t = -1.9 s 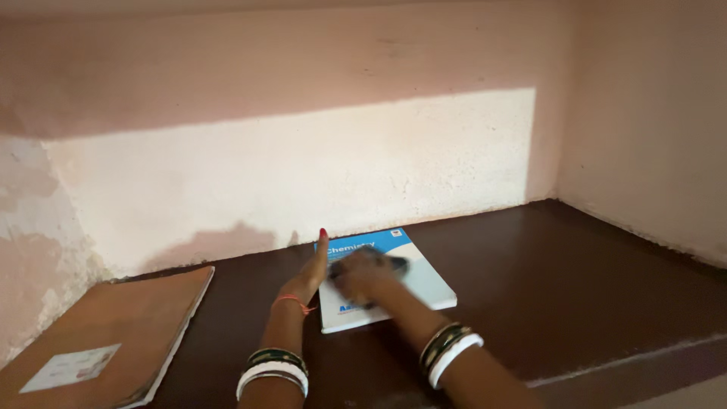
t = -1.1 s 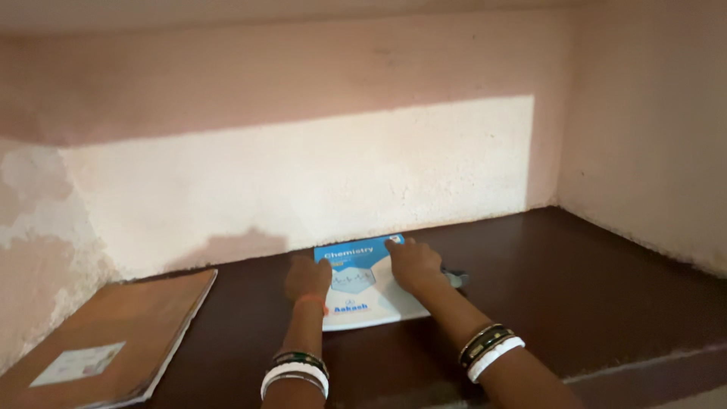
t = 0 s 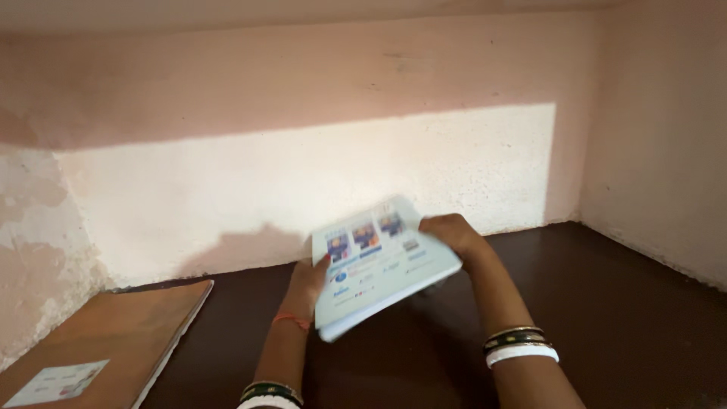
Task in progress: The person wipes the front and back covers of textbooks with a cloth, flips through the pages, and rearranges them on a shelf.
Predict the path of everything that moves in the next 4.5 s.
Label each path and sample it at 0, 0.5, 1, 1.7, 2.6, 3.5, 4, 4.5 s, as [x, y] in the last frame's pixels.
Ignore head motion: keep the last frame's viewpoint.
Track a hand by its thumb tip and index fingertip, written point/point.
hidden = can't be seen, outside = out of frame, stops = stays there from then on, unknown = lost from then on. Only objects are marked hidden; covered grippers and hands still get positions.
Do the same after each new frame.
blue and white Chemistry textbook: [377, 264] [374, 294] [384, 300] [385, 300] [375, 292] [373, 285] [377, 296] [378, 297]
grey checked cloth: [399, 276] [384, 260] [374, 265] [365, 260] [374, 275] [386, 297] [349, 289] [344, 261]
left hand: [330, 255]/[331, 259] [350, 275]/[339, 266] [342, 257]/[336, 265] [331, 249]/[319, 253] [337, 247]/[322, 255] [329, 245]/[324, 253] [317, 242]/[319, 251] [314, 230]/[308, 236]
right hand: [419, 223]/[419, 229] [351, 285]/[346, 267] [342, 282]/[343, 262] [339, 272]/[344, 252] [340, 302]/[341, 275] [365, 320]/[364, 283] [327, 326]/[323, 288] [320, 296]/[314, 264]

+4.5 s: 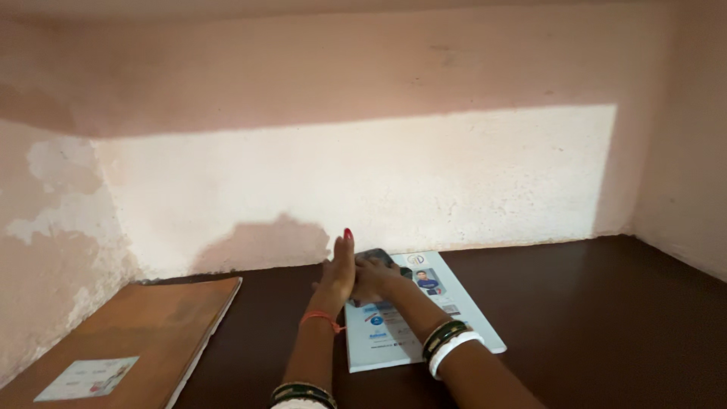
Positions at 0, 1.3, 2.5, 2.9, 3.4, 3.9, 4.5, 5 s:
blue and white Chemistry textbook: [413, 308] [410, 304] [420, 311] [412, 304] [410, 305] [402, 308] [398, 251] [423, 239]
grey checked cloth: [377, 266] [427, 312] [395, 268] [443, 252] [469, 255] [469, 247] [460, 263] [502, 263]
left hand: [348, 232]/[339, 237] [364, 242]/[355, 239] [367, 248]/[348, 246] [388, 266]/[369, 262] [451, 274]/[437, 271] [450, 286]/[408, 271] [406, 181]/[401, 180] [375, 199]/[375, 173]
right hand: [351, 303]/[344, 267] [403, 338]/[375, 299] [363, 287]/[368, 262] [444, 257]/[446, 259] [468, 238]/[465, 235] [468, 242]/[467, 235] [464, 246]/[458, 243] [490, 211]/[469, 217]

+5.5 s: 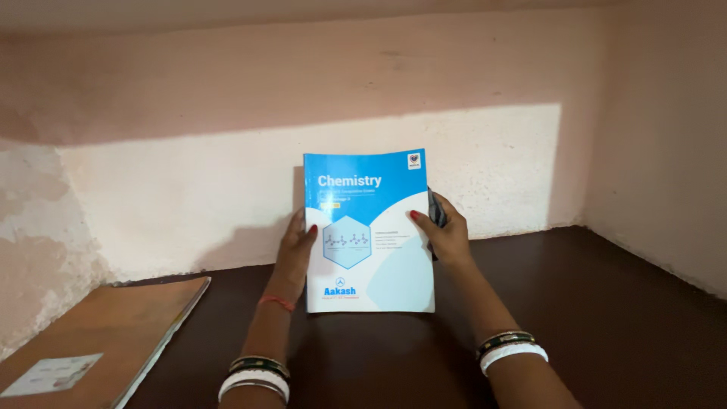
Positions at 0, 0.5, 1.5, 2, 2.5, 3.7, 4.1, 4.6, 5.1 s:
blue and white Chemistry textbook: [369, 233] [367, 230] [370, 216] [375, 225] [374, 232] [377, 232] [378, 232] [378, 229] [388, 229]
grey checked cloth: [436, 216] [435, 222] [433, 228] [430, 230] [425, 228] [417, 207] [353, 161] [370, 124] [462, 132]
left hand: [316, 223]/[311, 205] [315, 227]/[316, 209] [330, 209]/[325, 179] [328, 232]/[324, 180] [335, 233]/[333, 192] [353, 231]/[364, 199] [351, 228]/[361, 203] [345, 228]/[358, 211] [342, 230]/[352, 218]
right hand: [413, 216]/[424, 196] [416, 225]/[427, 209] [455, 222]/[442, 220] [447, 220]/[433, 216] [447, 214]/[433, 212] [420, 205]/[425, 172] [363, 198]/[342, 155] [383, 153]/[363, 124] [448, 134]/[438, 124]

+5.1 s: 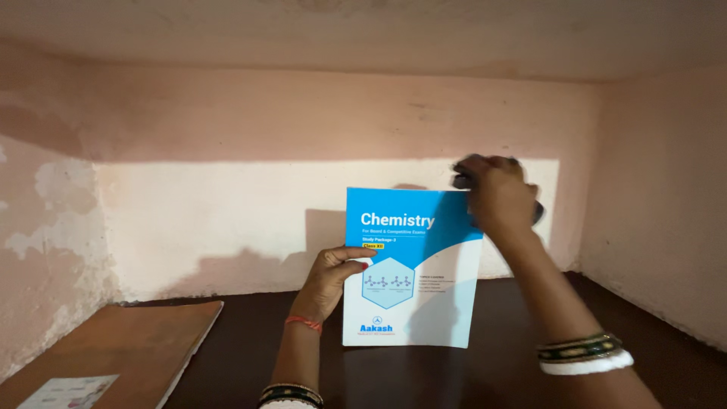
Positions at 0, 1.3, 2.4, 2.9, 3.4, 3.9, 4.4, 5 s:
blue and white Chemistry textbook: [411, 268] [405, 269] [404, 269] [392, 269] [409, 270] [408, 272] [410, 272] [414, 268]
grey checked cloth: [486, 182] [470, 236] [486, 230] [424, 332] [375, 346] [371, 331] [410, 200] [413, 193]
left hand: [365, 267]/[376, 256] [364, 264]/[373, 249] [359, 263]/[370, 243] [360, 265]/[369, 243] [335, 234]/[373, 241] [323, 230]/[375, 239] [342, 238]/[374, 250] [312, 231]/[380, 249]
right hand: [474, 183]/[463, 173] [473, 238]/[475, 203] [488, 259]/[477, 221] [431, 336]/[401, 320] [373, 360]/[345, 344] [368, 361]/[344, 349] [410, 226]/[397, 202] [410, 212]/[396, 181]

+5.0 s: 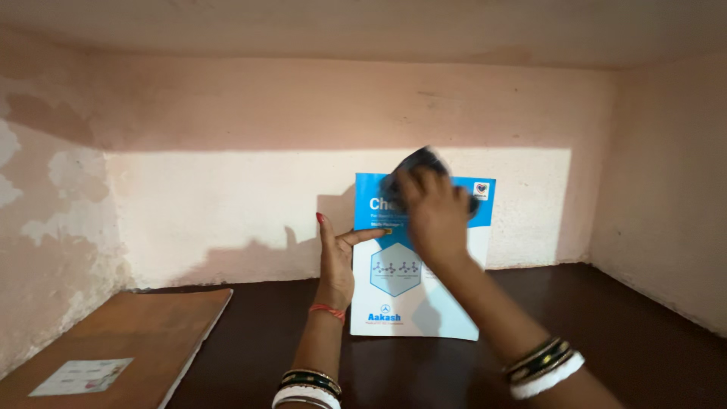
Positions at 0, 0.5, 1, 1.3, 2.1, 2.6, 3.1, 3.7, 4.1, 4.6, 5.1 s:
blue and white Chemistry textbook: [420, 257] [408, 256] [403, 256] [403, 261] [406, 261] [418, 272] [397, 269] [375, 309] [372, 319] [397, 208] [416, 261]
grey checked cloth: [420, 182] [452, 228] [473, 288] [456, 251] [433, 300] [496, 303] [470, 302] [434, 330] [438, 332] [463, 299] [472, 306]
left hand: [318, 219]/[386, 237] [314, 219]/[381, 238] [314, 221]/[376, 237] [315, 221]/[377, 235] [315, 222]/[379, 236] [342, 220]/[382, 236] [407, 242]/[371, 227] [383, 273]/[386, 251] [394, 324]/[382, 270] [373, 225]/[355, 182] [384, 253]/[377, 231]
right hand: [417, 201]/[404, 169] [455, 245]/[456, 203] [467, 278]/[474, 252] [463, 276]/[468, 235] [440, 326]/[415, 316] [484, 275]/[477, 287] [462, 277]/[454, 282] [432, 314]/[402, 283] [439, 320]/[404, 293] [459, 253]/[447, 268] [456, 268]/[455, 272]

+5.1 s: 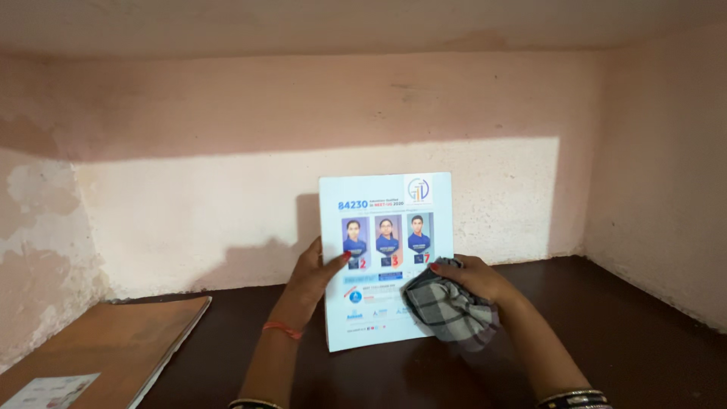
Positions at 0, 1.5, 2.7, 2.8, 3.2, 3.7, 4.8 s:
blue and white Chemistry textbook: [389, 261] [385, 256] [375, 253] [376, 251] [386, 249] [382, 254] [386, 244]
grey checked cloth: [449, 304] [400, 260] [454, 253] [457, 235] [399, 240] [368, 258] [402, 220]
left hand: [351, 256]/[346, 233] [338, 266]/[344, 222] [340, 267]/[345, 223] [336, 265]/[341, 223] [336, 264]/[347, 221] [336, 265]/[345, 222] [338, 257]/[347, 216]
right hand: [430, 267]/[432, 270] [383, 290]/[388, 232] [434, 283]/[455, 254] [443, 252]/[469, 225] [397, 268]/[413, 234] [379, 295]/[375, 252] [400, 244]/[417, 206]

